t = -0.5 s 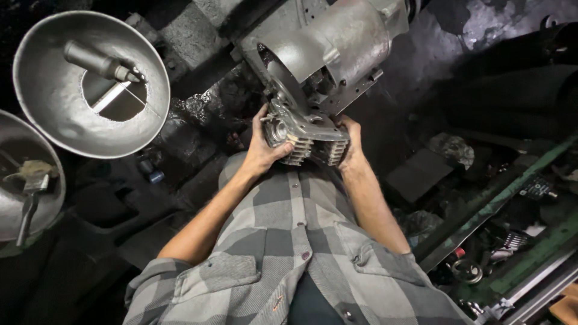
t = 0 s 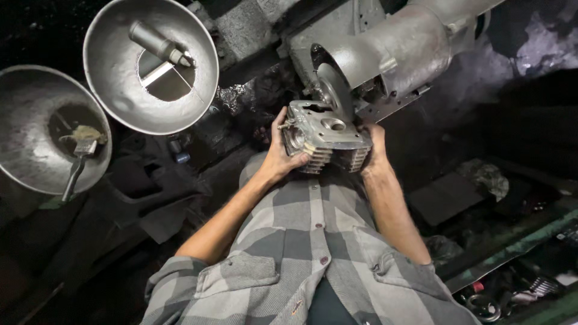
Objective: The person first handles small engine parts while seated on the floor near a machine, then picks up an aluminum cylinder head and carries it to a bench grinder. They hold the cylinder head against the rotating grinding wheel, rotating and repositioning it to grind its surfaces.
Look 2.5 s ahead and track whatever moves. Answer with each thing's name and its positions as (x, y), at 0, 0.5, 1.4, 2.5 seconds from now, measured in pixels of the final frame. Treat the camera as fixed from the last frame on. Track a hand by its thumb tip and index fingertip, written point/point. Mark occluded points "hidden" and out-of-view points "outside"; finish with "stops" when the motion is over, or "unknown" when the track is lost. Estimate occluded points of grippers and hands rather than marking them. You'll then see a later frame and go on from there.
finned aluminum cylinder head: (326, 138) (350, 145) (331, 140) (315, 138)
left hand: (312, 156)/(285, 107) (334, 150)/(314, 114) (317, 157)/(292, 119) (306, 161)/(279, 123)
right hand: (361, 122)/(341, 118) (386, 135)/(366, 130) (363, 134)/(349, 131) (353, 123)/(335, 125)

